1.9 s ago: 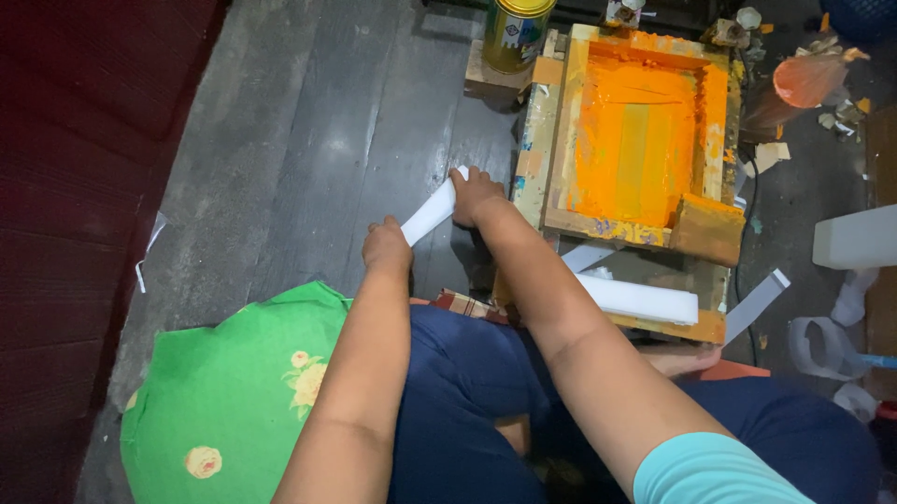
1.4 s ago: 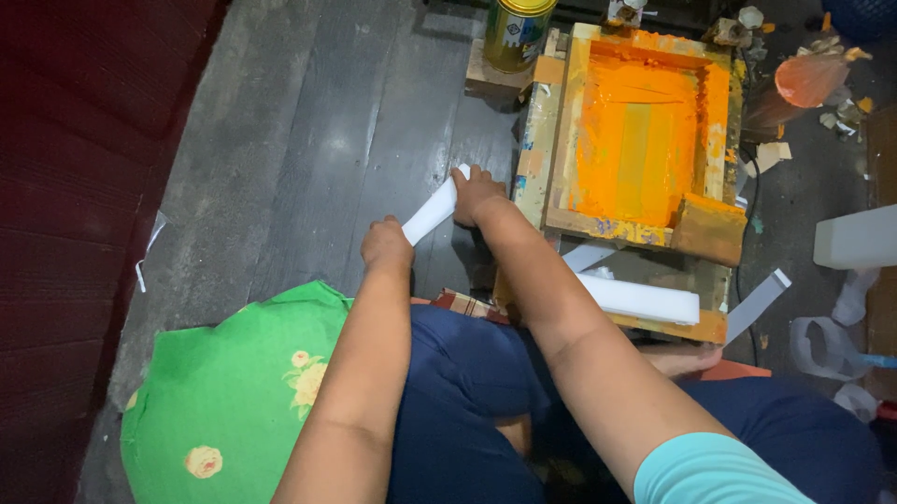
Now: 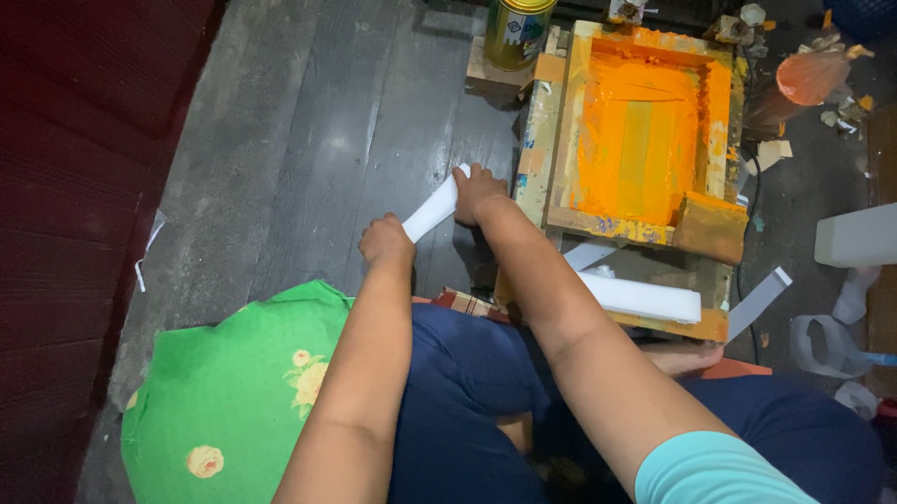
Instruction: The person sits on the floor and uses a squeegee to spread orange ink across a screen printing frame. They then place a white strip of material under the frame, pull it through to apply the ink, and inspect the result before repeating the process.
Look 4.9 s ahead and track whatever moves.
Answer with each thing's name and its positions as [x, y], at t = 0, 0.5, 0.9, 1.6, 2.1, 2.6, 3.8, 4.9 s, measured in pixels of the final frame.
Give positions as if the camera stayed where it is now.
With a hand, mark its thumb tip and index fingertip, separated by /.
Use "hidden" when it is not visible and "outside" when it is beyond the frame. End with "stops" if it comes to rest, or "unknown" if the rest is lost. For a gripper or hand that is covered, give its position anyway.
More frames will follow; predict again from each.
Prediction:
right hand: [460, 209]/[456, 171] [462, 206]/[456, 172] [461, 204]/[460, 176] [464, 205]/[462, 181] [464, 205]/[463, 183] [464, 207]/[452, 175] [469, 206]/[448, 172] [466, 190]/[456, 178]

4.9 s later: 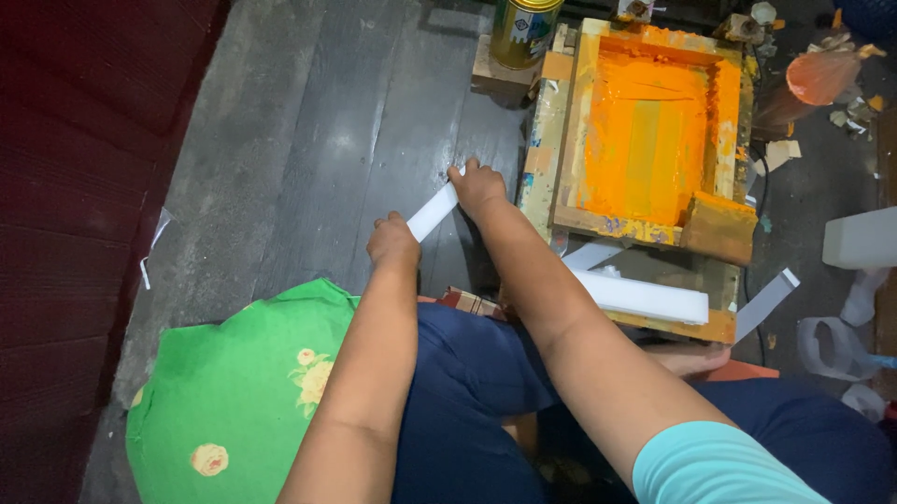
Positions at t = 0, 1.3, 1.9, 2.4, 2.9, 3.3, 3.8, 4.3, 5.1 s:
left hand: [404, 242]/[396, 228] [403, 245]/[391, 227] [412, 228]/[377, 206] [462, 229]/[431, 184] [631, 334]/[633, 262] [617, 324]/[621, 263] [615, 312]/[605, 271] [608, 311]/[598, 277] [604, 310]/[598, 275]
right hand: [471, 190]/[460, 178] [463, 203]/[459, 180] [454, 189]/[442, 158] [552, 241]/[543, 196] [709, 334]/[721, 272] [665, 330]/[661, 277] [670, 326]/[659, 283] stops

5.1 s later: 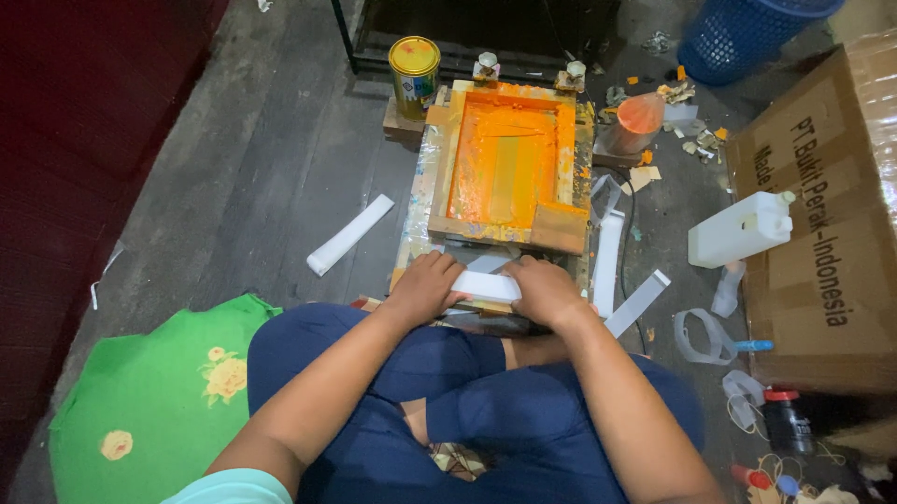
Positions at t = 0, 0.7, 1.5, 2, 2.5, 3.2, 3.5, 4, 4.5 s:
translucent white plastic strip: [486, 286] [486, 286] [486, 286] [486, 286] [485, 285] [485, 282] [482, 275] [486, 255] [494, 249]
left hand: [467, 296]/[462, 268] [467, 296]/[462, 267] [466, 297]/[461, 269] [466, 297]/[460, 268] [471, 299]/[464, 267] [472, 292]/[466, 267] [471, 292]/[465, 258] [437, 252]/[425, 219] [438, 246]/[433, 229]
right hand: [515, 303]/[507, 272] [515, 305]/[507, 274] [515, 305]/[507, 273] [515, 304]/[507, 273] [515, 307]/[507, 273] [501, 304]/[504, 273] [503, 294]/[505, 266] [516, 270]/[516, 241] [522, 267]/[528, 235]

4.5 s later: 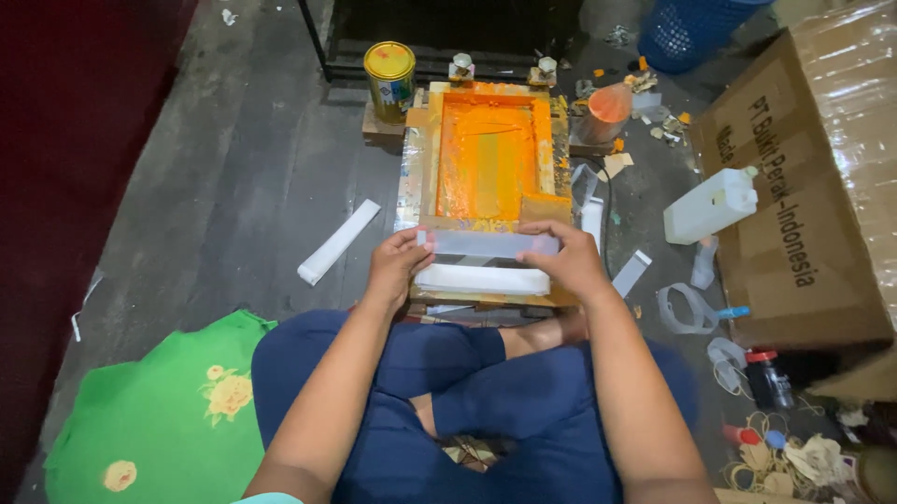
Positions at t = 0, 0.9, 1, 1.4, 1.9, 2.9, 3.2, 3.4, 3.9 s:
translucent white plastic strip: [488, 244] [488, 243] [492, 245] [510, 253] [536, 265] [496, 245] [461, 237] [455, 236] [437, 250]
left hand: [432, 245]/[426, 229] [420, 243]/[418, 241] [423, 244]/[418, 244] [441, 249]/[437, 249] [469, 261]/[462, 257] [426, 244]/[419, 242] [396, 234]/[392, 234] [388, 232]/[386, 231] [450, 252]/[450, 221]
right hand: [517, 258]/[520, 226] [525, 248]/[524, 245] [523, 249]/[519, 253] [504, 259]/[502, 271] [493, 257]/[492, 268] [516, 240]/[509, 228] [527, 232]/[520, 222] [527, 234]/[516, 220] [504, 250]/[497, 243]

